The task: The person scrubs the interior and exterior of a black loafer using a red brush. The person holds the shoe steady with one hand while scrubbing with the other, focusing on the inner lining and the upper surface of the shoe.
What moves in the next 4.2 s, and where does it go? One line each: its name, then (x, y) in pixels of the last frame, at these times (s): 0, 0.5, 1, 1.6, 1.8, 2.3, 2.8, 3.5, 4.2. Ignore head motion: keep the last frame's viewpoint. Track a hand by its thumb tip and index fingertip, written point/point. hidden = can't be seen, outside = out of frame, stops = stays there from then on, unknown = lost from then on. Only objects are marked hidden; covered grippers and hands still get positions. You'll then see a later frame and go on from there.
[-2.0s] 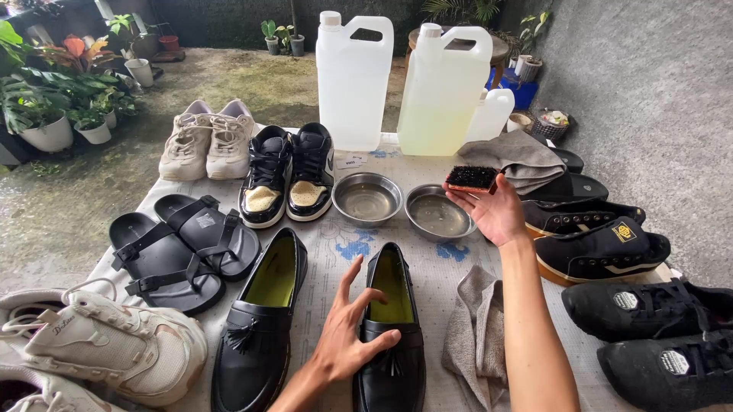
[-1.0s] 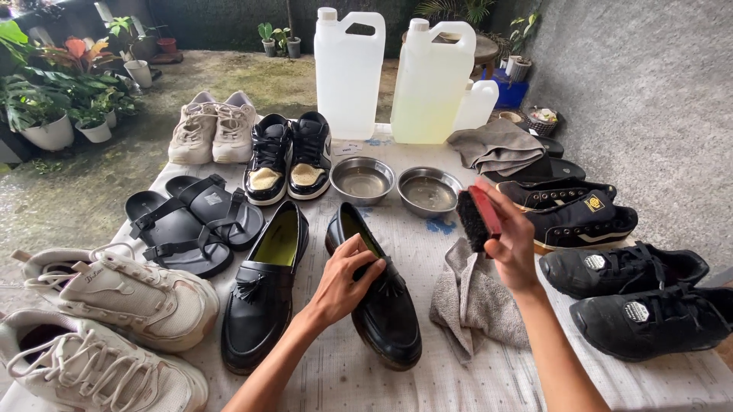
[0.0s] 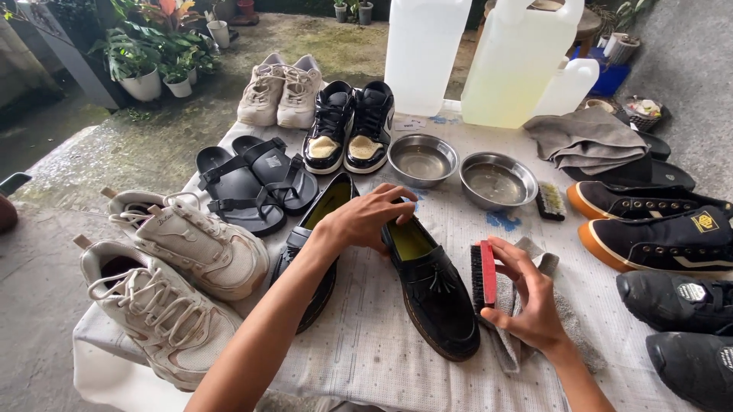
red shoe brush with black bristles: (483, 276) (488, 274) (538, 256) (539, 257) (521, 261) (461, 288) (459, 259) (448, 257) (436, 275)
left hand: (386, 257)/(399, 223) (388, 255)/(384, 233) (383, 244)/(371, 220) (392, 266)/(376, 242) (394, 272)/(374, 249) (400, 271)/(383, 250) (397, 282)/(403, 275) (393, 283)/(397, 267) (397, 281)/(403, 265)
right hand: (481, 315)/(492, 241) (482, 310)/(498, 240) (528, 292)/(542, 227) (534, 290)/(551, 227) (508, 299)/(529, 235) (440, 334)/(463, 268) (434, 285)/(456, 240) (418, 284)/(445, 235) (408, 306)/(428, 257)

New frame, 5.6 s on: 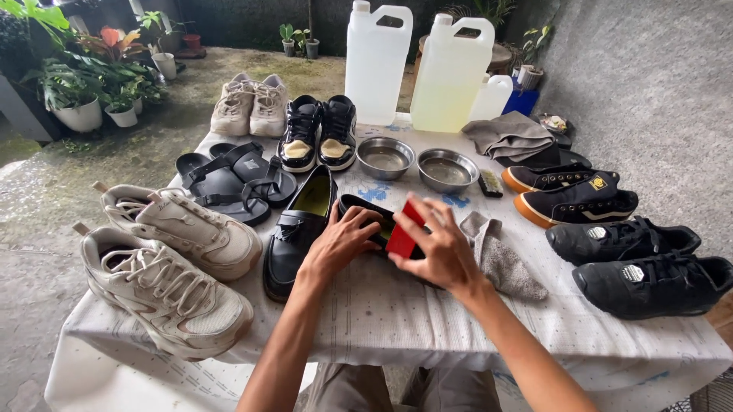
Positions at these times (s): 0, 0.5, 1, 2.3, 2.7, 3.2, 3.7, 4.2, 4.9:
red shoe brush with black bristles: (407, 230) (417, 233) (432, 234) (432, 224) (426, 229) (428, 219) (409, 240) (430, 218) (419, 224)
black tassel loafer with green lining: (392, 236) (393, 237) (396, 239) (395, 237) (395, 237) (394, 235) (392, 236) (402, 246) (400, 251)
left hand: (377, 250)/(380, 229) (375, 251)/(380, 229) (378, 253)/(375, 241) (380, 249)/(377, 237) (381, 245)/(373, 229) (383, 244)/(373, 227) (380, 244)/(372, 229) (378, 255)/(367, 239) (383, 265)/(369, 217)
right hand: (393, 254)/(394, 216) (396, 259)/(407, 219) (411, 258)/(424, 219) (401, 250)/(423, 212) (400, 253)/(419, 214) (405, 242)/(423, 204) (392, 267)/(399, 223) (413, 237)/(426, 201) (408, 236)/(410, 206)

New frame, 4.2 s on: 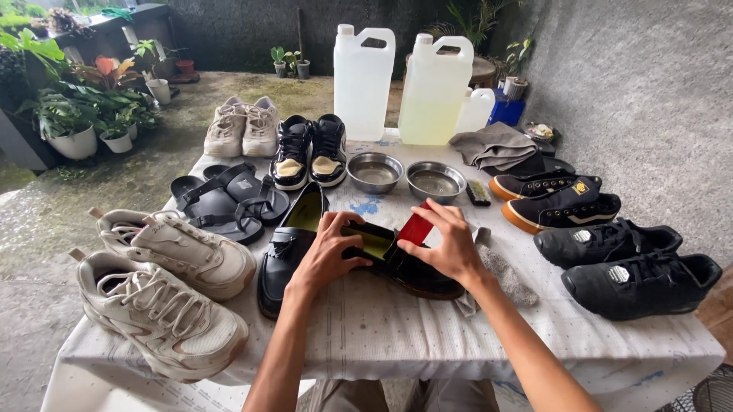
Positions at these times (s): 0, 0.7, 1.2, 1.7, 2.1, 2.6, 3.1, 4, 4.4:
red shoe brush with black bristles: (417, 228) (407, 235) (404, 241) (411, 244) (410, 242) (421, 236) (415, 247) (411, 263) (410, 260)
left hand: (369, 266)/(357, 251) (374, 276)/(359, 229) (374, 275)/(359, 238) (374, 279)/(363, 243) stops
right hand: (401, 247)/(413, 211) (396, 246)/(398, 217) (401, 255)/(390, 226) (409, 262)/(400, 227) (406, 261)/(401, 223) (412, 252)/(416, 221) (411, 272)/(406, 230) (404, 297)/(403, 241) (399, 287)/(405, 237)

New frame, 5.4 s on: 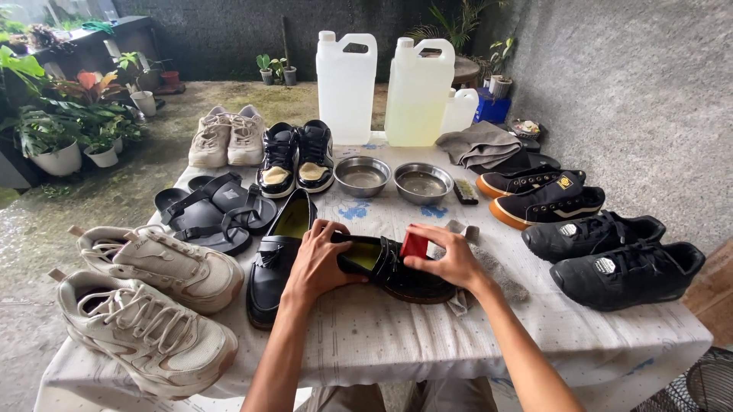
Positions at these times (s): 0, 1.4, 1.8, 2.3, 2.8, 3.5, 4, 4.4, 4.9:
red shoe brush with black bristles: (415, 245) (418, 269) (417, 269) (418, 278) (440, 265) (432, 278) (434, 249) (440, 254) (443, 266)
right hand: (406, 263)/(406, 230) (415, 299)/(406, 250) (401, 298)/(409, 253) (397, 305)/(412, 259) (420, 280)/(440, 246) (422, 305)/(420, 261) (424, 265)/(427, 231) (433, 276)/(433, 239) (437, 291)/(432, 250)

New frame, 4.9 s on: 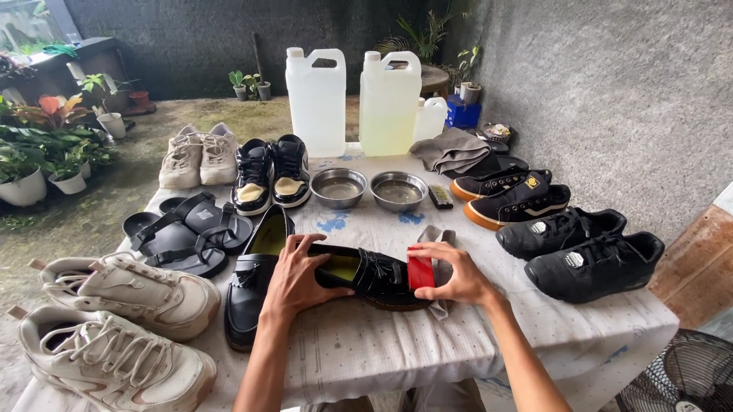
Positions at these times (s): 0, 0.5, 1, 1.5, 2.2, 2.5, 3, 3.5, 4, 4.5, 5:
red shoe brush with black bristles: (420, 271) (427, 284) (428, 270) (430, 281) (435, 286) (433, 279) (411, 288) (423, 276) (411, 282) (411, 281) (425, 274)
left hand: (350, 295)/(331, 260) (350, 296)/(332, 260) (350, 295)/(331, 260) (351, 294)/(331, 259) (354, 296)/(332, 262) (354, 290)/(336, 256) (354, 285)/(340, 242) (354, 281)/(338, 249) (356, 276)/(335, 248) (359, 272)/(334, 251) (361, 274)/(334, 250)
right hand: (416, 297)/(409, 257) (423, 314)/(412, 266) (420, 298)/(419, 254) (422, 311)/(416, 259) (425, 320)/(424, 268) (422, 310)/(426, 260) (403, 320)/(400, 272) (405, 296)/(417, 255) (385, 295)/(416, 262) (381, 285)/(423, 268) (396, 280)/(433, 260)

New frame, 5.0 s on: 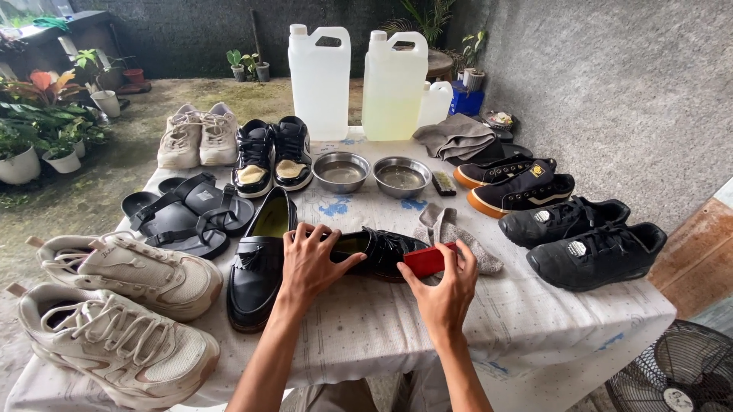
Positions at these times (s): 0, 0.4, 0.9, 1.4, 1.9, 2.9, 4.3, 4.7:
red shoe brush with black bristles: (429, 260) (431, 259) (424, 262) (398, 262) (408, 266) (414, 271) (428, 248) (432, 243)
right hand: (400, 265)/(438, 247) (403, 267)/(440, 243) (395, 271)/(433, 245) (371, 276)/(402, 242) (386, 288)/(410, 245) (387, 274)/(432, 266) (406, 263)/(436, 232) (414, 261)/(424, 228)

